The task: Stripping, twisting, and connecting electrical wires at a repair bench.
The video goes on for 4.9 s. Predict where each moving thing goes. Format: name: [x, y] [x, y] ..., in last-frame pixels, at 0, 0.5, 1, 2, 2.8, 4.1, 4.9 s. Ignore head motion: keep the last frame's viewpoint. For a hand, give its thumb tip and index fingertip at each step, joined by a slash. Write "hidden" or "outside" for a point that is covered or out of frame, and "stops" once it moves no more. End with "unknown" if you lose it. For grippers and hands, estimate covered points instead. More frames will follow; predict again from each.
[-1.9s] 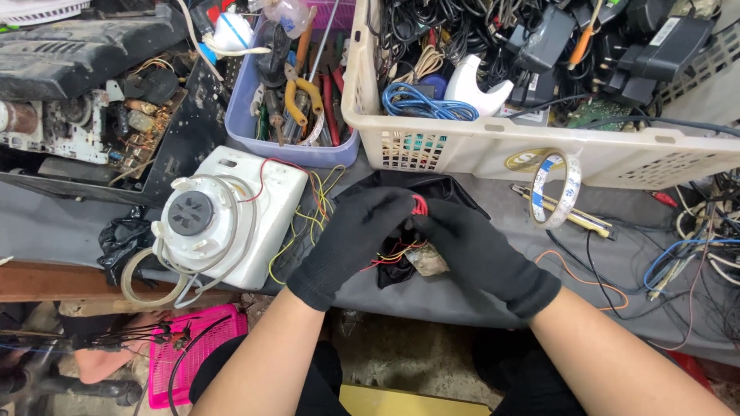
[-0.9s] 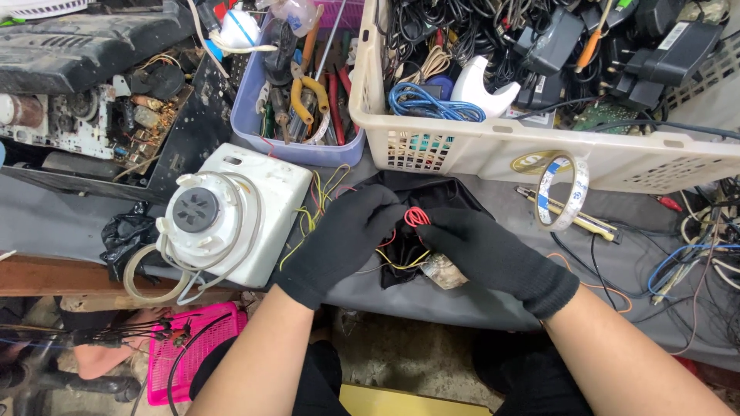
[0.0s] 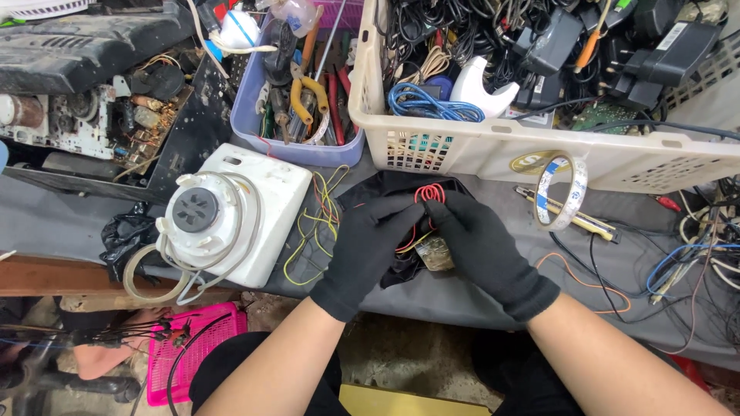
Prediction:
small translucent timer switch with wires: [435, 252] [428, 256] [428, 259] [446, 259] [430, 264] [432, 253] [422, 261]
left hand: [415, 206]/[420, 193] [423, 218]/[425, 188] [422, 223]/[426, 190] [406, 224]/[402, 232] [404, 189]/[399, 186] [427, 214]/[432, 187] [397, 200]/[418, 188]
right hand: [419, 199]/[416, 202] [427, 195]/[423, 195] [430, 203]/[427, 206] [429, 188]/[424, 218] [417, 201]/[404, 217] [419, 181]/[409, 180] [419, 198]/[401, 210]

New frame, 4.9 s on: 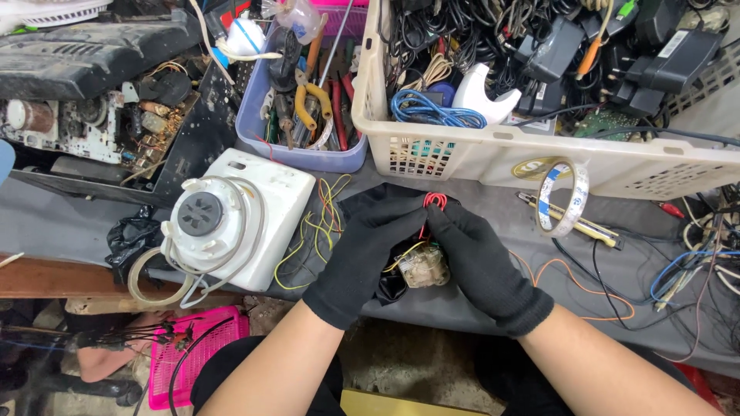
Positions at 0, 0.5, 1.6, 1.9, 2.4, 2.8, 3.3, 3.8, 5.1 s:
red wire coil: [435, 201] [451, 190] [431, 196] [428, 205] [439, 198] [444, 189] [423, 212] [426, 213] [462, 193]
small translucent timer switch with wires: [423, 266] [435, 260] [429, 263] [437, 267] [441, 261] [443, 256] [452, 279] [437, 282] [466, 262]
left hand: [399, 204]/[420, 192] [435, 222]/[436, 201] [425, 209]/[427, 194] [420, 208]/[419, 200] [431, 223]/[428, 206] [416, 238]/[419, 233] [418, 213]/[407, 218] [418, 197]/[414, 207] [430, 181]/[429, 171]
right hand: [421, 203]/[403, 214] [433, 185]/[411, 202] [421, 194]/[408, 216] [414, 197]/[410, 227] [431, 195]/[419, 222] [432, 187]/[424, 218] [413, 213]/[407, 234] [406, 223]/[395, 234] [456, 191]/[437, 198]

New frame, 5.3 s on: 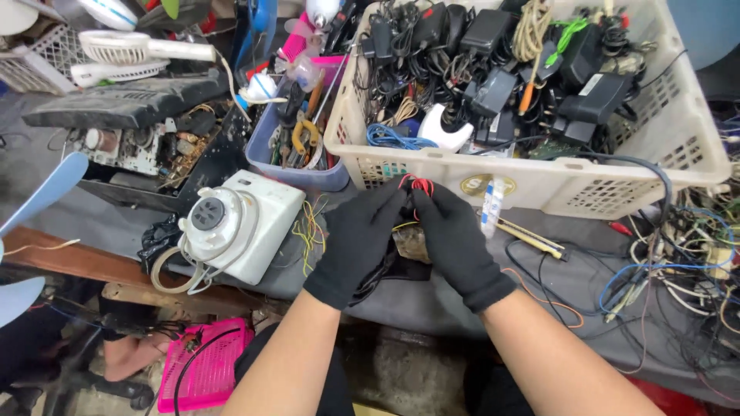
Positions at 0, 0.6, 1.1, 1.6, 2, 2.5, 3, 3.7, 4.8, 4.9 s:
red wire coil: [421, 186] [426, 197] [416, 201] [423, 206] [423, 205] [418, 202] [414, 212] stops
small translucent timer switch with wires: [410, 243] hidden hidden hidden hidden [404, 258] [417, 270] [408, 267] [401, 260] [401, 261]
left hand: [401, 194]/[402, 177] [413, 232]/[407, 186] [412, 228]/[397, 193] [421, 243]/[413, 212] [421, 237]/[419, 203] [398, 237]/[402, 228] [396, 217]/[388, 230] [401, 203]/[401, 214] [398, 212]/[398, 200] [400, 217]/[400, 202]
right hand: [411, 187]/[402, 193] [418, 200]/[415, 200] [408, 198]/[410, 199] [416, 196]/[416, 199] [419, 194]/[412, 203] [410, 203]/[404, 231] [406, 214]/[406, 243] [397, 202]/[392, 208] [406, 202]/[398, 218] [404, 202]/[401, 213]

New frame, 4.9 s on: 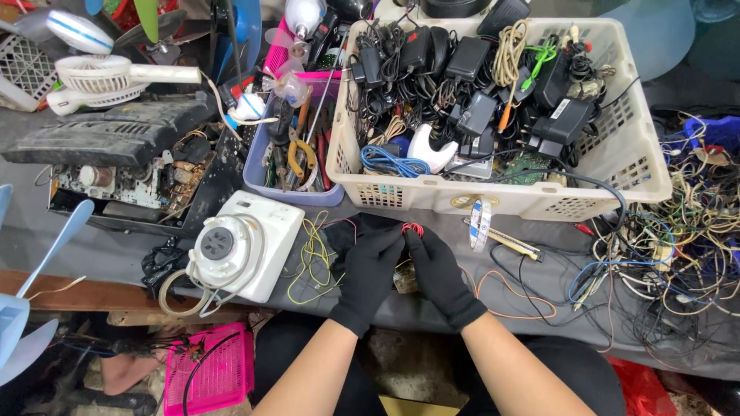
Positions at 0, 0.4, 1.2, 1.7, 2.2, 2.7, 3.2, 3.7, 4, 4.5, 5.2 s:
red wire coil: [412, 229] [418, 226] [424, 222] [428, 223] [418, 225] [416, 229] [414, 235] [416, 230] [426, 222] [422, 224] [441, 219]
left hand: [402, 238]/[400, 223] [408, 249]/[402, 221] [417, 254]/[415, 227] [404, 259]/[396, 258] [389, 233]/[379, 233] [403, 226]/[398, 233] [408, 224]/[402, 233] [414, 226]/[413, 228] [394, 238]/[398, 228] [421, 245]/[415, 224] [407, 258]/[413, 248]
right hand: [406, 226]/[401, 232] [409, 222]/[407, 222] [415, 222]/[404, 231] [412, 219]/[401, 234] [406, 223]/[394, 233] [402, 230]/[393, 225] [397, 245]/[389, 228] [405, 238]/[399, 221] [410, 224]/[405, 218] [407, 220]/[401, 218] [434, 214]/[416, 228]

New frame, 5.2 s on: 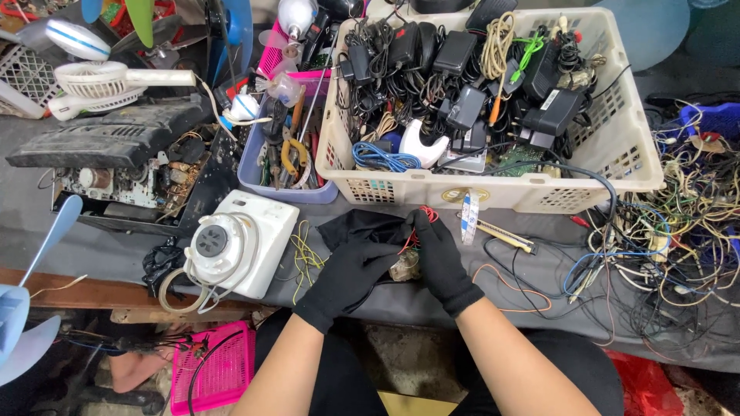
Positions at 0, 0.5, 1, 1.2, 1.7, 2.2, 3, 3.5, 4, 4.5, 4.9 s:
red wire coil: [429, 214] [405, 224] [406, 226] [410, 224] [411, 222] [410, 224] [402, 226] [395, 238] [389, 237] [389, 241] [388, 244]
left hand: [395, 254]/[402, 244] [394, 233]/[392, 222] [388, 214]/[391, 212] [388, 225]/[389, 216] [402, 239]/[397, 226] [403, 229]/[397, 216] [397, 237]/[389, 205] [394, 229]/[394, 225] [385, 244]/[392, 219] [381, 245]/[387, 226] [380, 253]/[384, 234]
right hand: [422, 209]/[406, 224] [392, 222]/[385, 234] [389, 217]/[383, 225] [397, 216]/[390, 227] [404, 214]/[394, 237] [397, 213]/[392, 211] [389, 226]/[390, 212] [384, 241]/[380, 206] [389, 240]/[377, 228] [392, 238]/[387, 215] [380, 244]/[369, 216]

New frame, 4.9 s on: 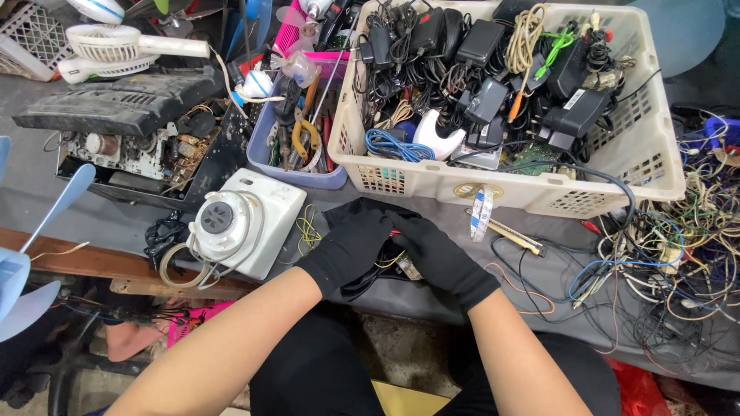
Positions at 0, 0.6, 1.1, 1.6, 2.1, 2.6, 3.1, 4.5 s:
clear tape roll with blue and white core: [481, 214] [481, 214] [481, 214] [481, 214] [481, 214] [476, 214] [470, 214] [405, 272]
left hand: [384, 242]/[390, 223] [391, 246]/[395, 240] [385, 253]/[394, 239] [371, 232]/[393, 227] [374, 231]/[393, 234] [379, 247]/[391, 232] [380, 256]/[390, 236] [394, 244]/[385, 230]
right hand: [389, 232]/[379, 203] [387, 250]/[372, 219] [400, 246]/[384, 211] [416, 254]/[419, 212] [519, 205]/[517, 193] [499, 189]/[494, 189] [497, 184]/[493, 188] [401, 238]/[396, 248]

